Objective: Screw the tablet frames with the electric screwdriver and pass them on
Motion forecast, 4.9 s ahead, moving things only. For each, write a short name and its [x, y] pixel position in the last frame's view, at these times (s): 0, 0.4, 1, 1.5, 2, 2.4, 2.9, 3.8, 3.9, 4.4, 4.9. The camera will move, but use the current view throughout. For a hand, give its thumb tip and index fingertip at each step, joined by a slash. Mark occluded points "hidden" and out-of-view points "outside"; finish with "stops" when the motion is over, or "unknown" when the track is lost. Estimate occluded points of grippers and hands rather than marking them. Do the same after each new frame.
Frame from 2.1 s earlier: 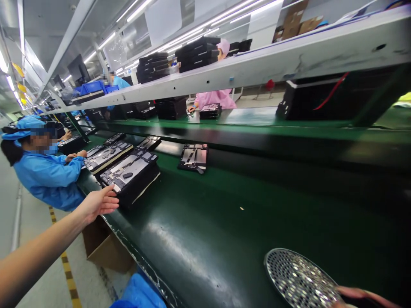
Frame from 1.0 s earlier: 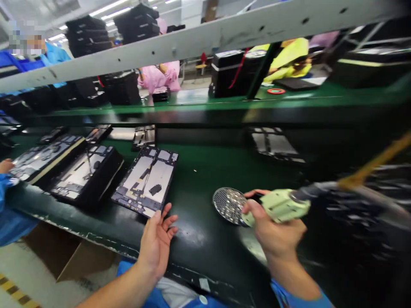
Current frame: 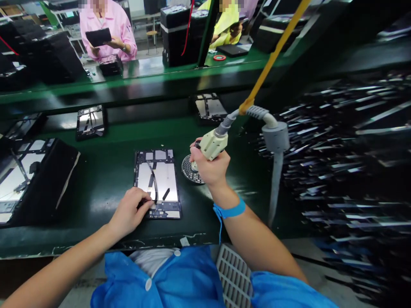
pale green electric screwdriver: [213, 144] [211, 146] [211, 148] [215, 148] [206, 153] [206, 155] [196, 158] [185, 163] [210, 152] [219, 145] [217, 145]
open black tablet frame: [157, 183] [157, 182] [157, 182] [157, 164] [157, 163] [156, 164] [155, 160] stops
left hand: [152, 202]/[153, 203] [152, 223]/[159, 214] [155, 223]/[156, 214] [159, 197]/[164, 191] [156, 196]/[163, 192] [156, 196]/[162, 192] [158, 190]/[164, 187] [155, 193]/[162, 187] [156, 193]/[162, 188] [156, 193]/[163, 187] [159, 192]/[162, 182]
right hand: [191, 148]/[195, 142] [190, 150]/[193, 145] [189, 151]/[192, 146] [192, 150]/[196, 145] [185, 156]/[188, 150] [185, 156]/[190, 149] [175, 161]/[179, 152] [163, 169]/[167, 159] [183, 153]/[188, 147] [197, 145]/[202, 141] [191, 146]/[196, 142]

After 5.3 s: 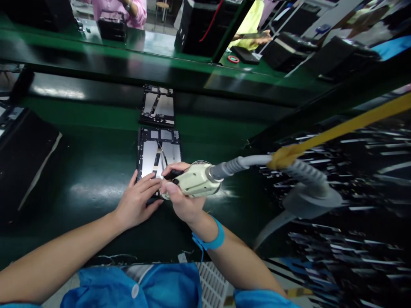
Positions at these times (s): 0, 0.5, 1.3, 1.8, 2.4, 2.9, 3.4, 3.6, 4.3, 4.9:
pale green electric screwdriver: [196, 181] [220, 175] [254, 167] [242, 168] [241, 169] [245, 165] [239, 162] [238, 167] [234, 166] [235, 167]
open black tablet frame: [159, 159] [161, 158] [116, 117] [67, 72] [40, 85] stops
open black tablet frame: [158, 105] [158, 105] [158, 105] [158, 105] [132, 101] [143, 121] [158, 187] [161, 189] [159, 189] [158, 187]
left hand: [157, 198]/[164, 186] [151, 192]/[157, 183] [88, 132]/[86, 128] [49, 81]/[40, 87] [109, 99]/[104, 99] [116, 116]/[115, 119] [136, 205]/[132, 198] [149, 226]/[152, 213] [166, 233]/[173, 226] [160, 231]/[171, 226]

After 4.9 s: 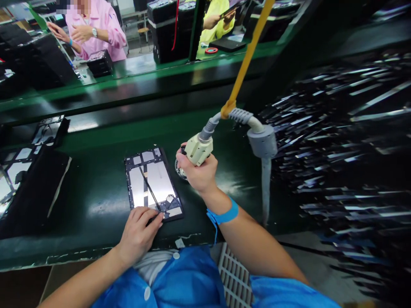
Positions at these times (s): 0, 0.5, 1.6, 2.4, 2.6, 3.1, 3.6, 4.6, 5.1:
pale green electric screwdriver: [198, 149] [200, 148] [203, 147] [168, 167] [169, 169] [178, 164] [209, 138] [166, 164] [162, 171]
open black tablet frame: [152, 184] [152, 185] [141, 161] [134, 161] [133, 160] [138, 159] [141, 159] [131, 159] [128, 158]
left hand: [157, 221]/[164, 214] [152, 225]/[162, 220] [151, 196]/[158, 192] [152, 194]/[157, 190] [152, 194]/[158, 190] [151, 196]/[157, 193] [151, 197]/[157, 195] [155, 197]/[156, 185] [154, 195]/[156, 185]
right hand: [177, 155]/[180, 150] [178, 155]/[181, 149] [182, 150]/[187, 146] [148, 175]/[151, 163] [147, 176]/[151, 165] [156, 170]/[159, 159] [187, 139]/[193, 138] [145, 172]/[149, 161] [142, 179]/[146, 166]

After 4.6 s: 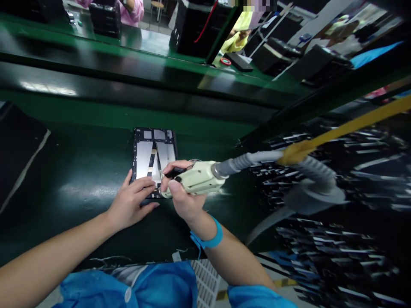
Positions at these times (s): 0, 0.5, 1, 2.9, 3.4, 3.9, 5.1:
pale green electric screwdriver: [199, 178] [189, 183] [229, 175] hidden hidden [222, 157] [215, 160]
open black tablet frame: [156, 161] [153, 159] [154, 140] [92, 86] stops
open black tablet frame: hidden hidden hidden outside outside [27, 130] [158, 187]
left hand: [155, 201]/[159, 188] [153, 199]/[159, 189] [151, 163]/[155, 157] outside unknown
right hand: [169, 181]/[173, 166] [160, 187]/[165, 171] [191, 174]/[195, 161] unknown

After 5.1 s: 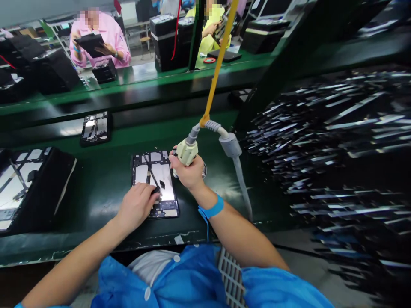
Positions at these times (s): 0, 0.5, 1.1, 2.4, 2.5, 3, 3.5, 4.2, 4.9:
pale green electric screwdriver: [187, 151] [186, 151] [194, 149] [198, 150] [200, 149] [171, 162] [166, 167] [203, 146] [183, 151]
open black tablet frame: [154, 184] [153, 184] [154, 183] [150, 162] stops
left hand: [157, 196]/[158, 192] [153, 221]/[156, 216] [152, 217]/[162, 211] [153, 188]/[156, 186] [153, 188]/[156, 186] [153, 189]/[157, 186] [152, 189]/[157, 186] [152, 190]/[157, 184] [155, 191]/[156, 179]
right hand: [169, 157]/[172, 153] [169, 157]/[172, 152] [175, 153]/[178, 149] [181, 153]/[184, 150] [180, 151]/[184, 148] [152, 167]/[154, 159] [145, 175]/[149, 166] [186, 145]/[191, 144] [164, 153]/[169, 148]

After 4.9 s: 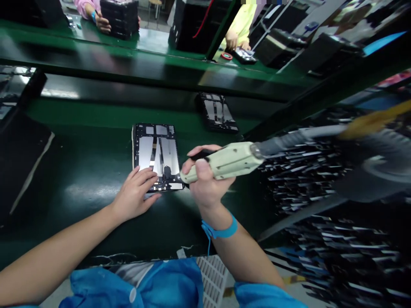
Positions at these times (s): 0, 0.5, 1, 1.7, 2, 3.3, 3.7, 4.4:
pale green electric screwdriver: [228, 162] [189, 172] [194, 166] [254, 176] [250, 177] [233, 152] [238, 153] [237, 154]
open black tablet frame: [157, 157] [154, 155] [153, 148] [120, 97] stops
open black tablet frame: [217, 112] [217, 112] [217, 112] [217, 112] hidden [188, 224] [181, 204] [171, 197]
left hand: [157, 193]/[161, 179] [157, 193]/[161, 178] [154, 178]/[157, 167] [181, 117]/[174, 117] unknown
right hand: [196, 158]/[201, 151] [159, 175]/[166, 162] [168, 169]/[175, 157] [230, 170]/[236, 163] [232, 171]/[237, 168] [209, 152]/[212, 147] [214, 153]/[216, 148] [212, 153]/[215, 148]

